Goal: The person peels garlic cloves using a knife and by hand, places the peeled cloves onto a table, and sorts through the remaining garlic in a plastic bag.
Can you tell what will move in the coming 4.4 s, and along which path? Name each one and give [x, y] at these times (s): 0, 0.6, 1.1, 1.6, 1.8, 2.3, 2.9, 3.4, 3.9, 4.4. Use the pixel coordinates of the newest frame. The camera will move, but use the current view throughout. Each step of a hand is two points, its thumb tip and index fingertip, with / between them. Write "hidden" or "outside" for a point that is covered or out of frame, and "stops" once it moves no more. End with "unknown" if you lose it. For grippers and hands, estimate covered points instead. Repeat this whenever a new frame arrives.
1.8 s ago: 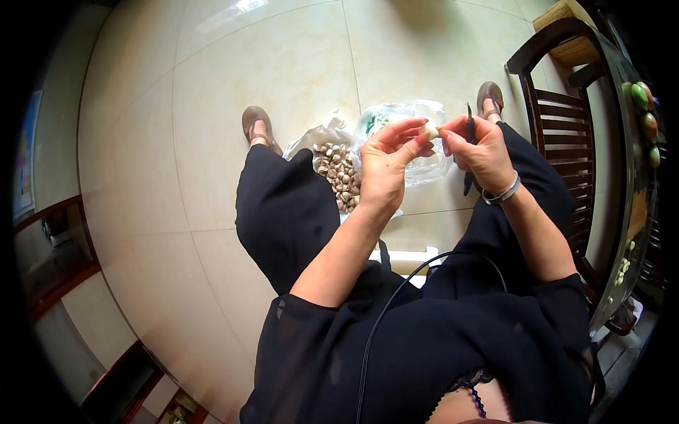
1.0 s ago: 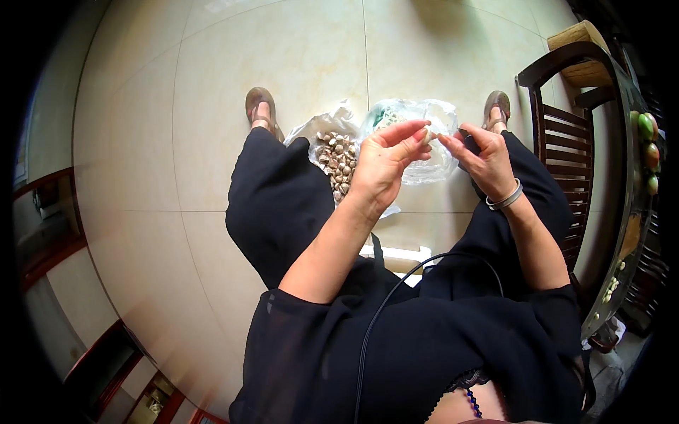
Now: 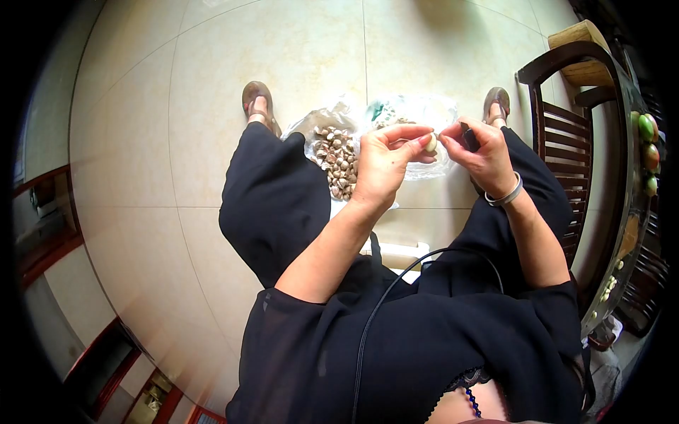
garlic clove: [431, 142] [429, 137] [431, 138] [437, 137] [436, 136] [439, 139] [433, 138] [435, 141] [431, 132] [429, 123]
small dark-handled knife: [469, 138] [476, 131] [473, 139] [480, 132] [482, 129] [475, 134] [475, 134] [472, 135] [471, 119] [445, 131]
left hand: [427, 138]/[431, 130] [422, 133]/[423, 126] [420, 134]/[428, 130] [432, 138]/[437, 131] [429, 137]/[433, 131] [432, 137]/[434, 125] [426, 132]/[430, 130] [428, 137]/[432, 139] [423, 133]/[427, 131] [415, 126]/[419, 119]
right hand: [445, 140]/[448, 138] [448, 135]/[449, 128] [441, 150]/[439, 131] [454, 138]/[446, 134] [457, 132]/[448, 130] [447, 142]/[445, 134] [444, 145]/[444, 135] [443, 147]/[441, 139] [459, 126]/[456, 118] [450, 142]/[444, 112]

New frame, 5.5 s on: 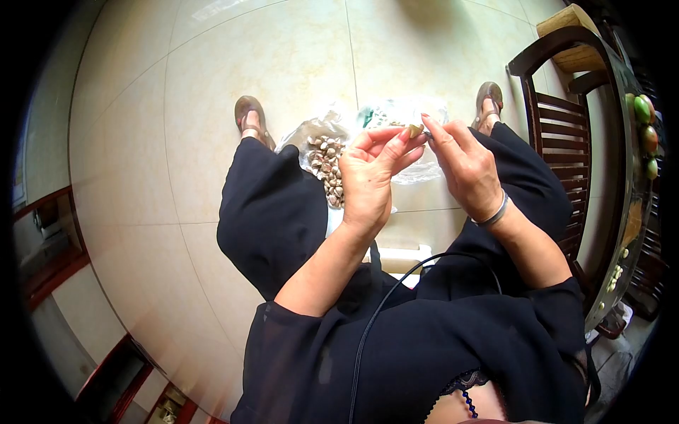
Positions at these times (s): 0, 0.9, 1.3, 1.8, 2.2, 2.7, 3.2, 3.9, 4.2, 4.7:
garlic clove: hidden [424, 138] [424, 140] [422, 136] [408, 124] [426, 114] [432, 112] [435, 114] [466, 112] [448, 115]
small dark-handled knife: [429, 137] [443, 132] [438, 137] [446, 129] [450, 132] hidden hidden hidden [648, 140] [483, 93]
right hand: [436, 148]/[429, 117] [435, 137]/[441, 133] [433, 142]/[440, 138] [440, 136]/[448, 130] [447, 150]/[451, 110] unknown

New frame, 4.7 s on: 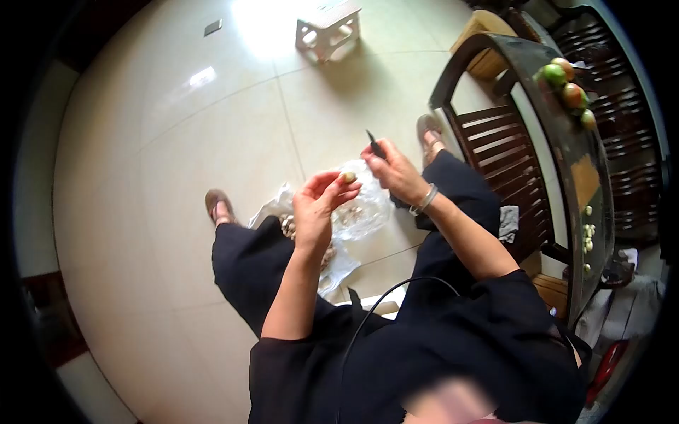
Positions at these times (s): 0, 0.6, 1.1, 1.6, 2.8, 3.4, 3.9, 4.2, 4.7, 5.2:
garlic clove: [349, 177] [345, 191] [350, 192] [347, 193] [346, 193] [348, 193] [348, 192] [337, 183] stops
small dark-handled knife: [377, 148] [372, 180] [372, 175] [371, 171] [370, 182] [370, 178] [370, 172] [351, 175] [344, 180] [363, 179]
left hand: [339, 179]/[342, 173] [339, 190]/[343, 185] [341, 191]/[345, 187] [341, 193]/[345, 188] [340, 195]/[343, 187] [340, 193]/[344, 187] [340, 192]/[342, 187] [330, 188]/[331, 181] stops
right hand: [367, 159]/[367, 157] [359, 191]/[355, 187] [357, 189]/[355, 185] [358, 188]/[356, 187] [356, 192]/[354, 186] [356, 193]/[354, 188] [358, 186]/[355, 185] [358, 182]/[349, 168] [354, 192]/[341, 173] [356, 185]/[349, 169]

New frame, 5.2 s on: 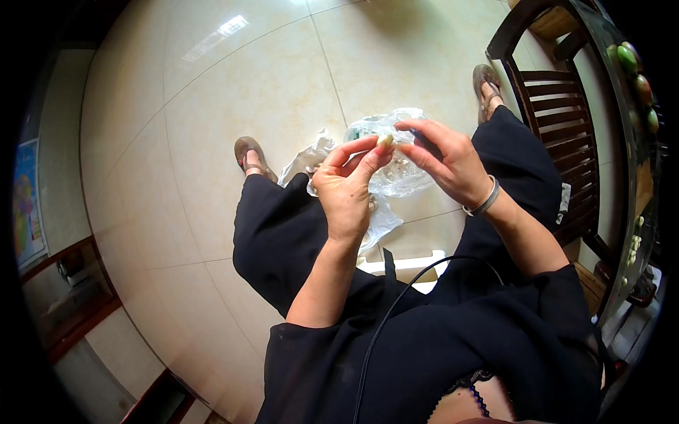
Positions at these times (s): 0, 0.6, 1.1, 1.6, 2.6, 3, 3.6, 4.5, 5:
garlic clove: [385, 140] [397, 147] [396, 147] [398, 152] [404, 152] [396, 146] [392, 143] [402, 169] [402, 171]
small dark-handled knife: [422, 140] [418, 144] [428, 139] [412, 151] [420, 146] [423, 121] [414, 134] [418, 159] [412, 163]
left hand: [377, 148]/[377, 139] [394, 158]/[393, 149] [393, 158]/[389, 148] [393, 160]/[394, 151] [395, 161]/[396, 152] [384, 154]/[384, 139] [388, 155]/[384, 143] [387, 163]/[398, 152] [388, 164]/[400, 155]
right hand: [412, 146]/[404, 124] [412, 150]/[412, 141] [417, 144]/[421, 137] [411, 157]/[410, 146] [418, 156]/[424, 144] [428, 132]/[422, 128] [425, 143]/[418, 132] [415, 172]/[414, 165] [413, 176]/[414, 172]

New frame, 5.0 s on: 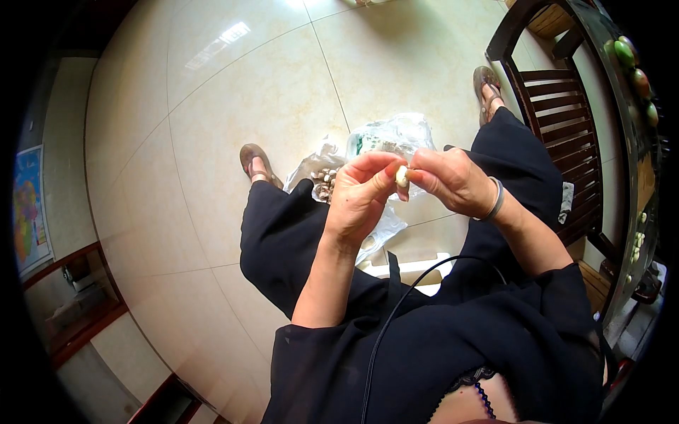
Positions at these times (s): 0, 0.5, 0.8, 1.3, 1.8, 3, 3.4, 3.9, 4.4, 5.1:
garlic clove: [402, 176] [400, 173] [400, 174] [400, 176] [393, 172] [399, 162] [393, 154] [401, 153] [399, 155] [405, 160]
small dark-handled knife: [412, 167] [410, 172] [418, 165] [409, 174] [411, 176] [436, 150] [437, 147] [436, 149] [443, 141] [442, 142]
left hand: [389, 169]/[400, 160] [386, 166]/[396, 157] [387, 165]/[397, 158] [390, 168]/[398, 160] [384, 165]/[390, 157] [388, 163]/[390, 154] [385, 159]/[384, 149] [395, 163]/[391, 153] [389, 160]/[390, 150] [390, 164]/[394, 154]
right hand: [413, 180]/[414, 176] [414, 185]/[418, 181] [417, 177]/[422, 171] [409, 185]/[415, 176] [409, 189]/[419, 180] [416, 160]/[409, 162] [413, 158]/[412, 155] [415, 158]/[416, 154] [423, 147]/[421, 142] [419, 153]/[416, 150]

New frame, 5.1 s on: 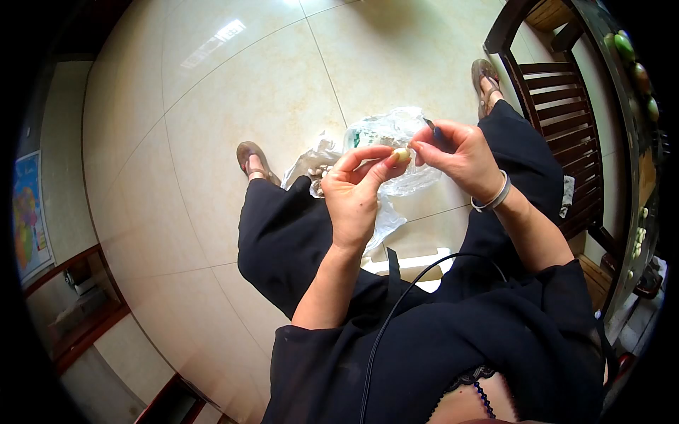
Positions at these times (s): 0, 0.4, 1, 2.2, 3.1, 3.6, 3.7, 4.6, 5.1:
small dark-handled knife: [440, 137] [431, 150] [426, 153] [438, 144] [437, 146] [438, 144] [439, 140] [439, 139] [442, 134]

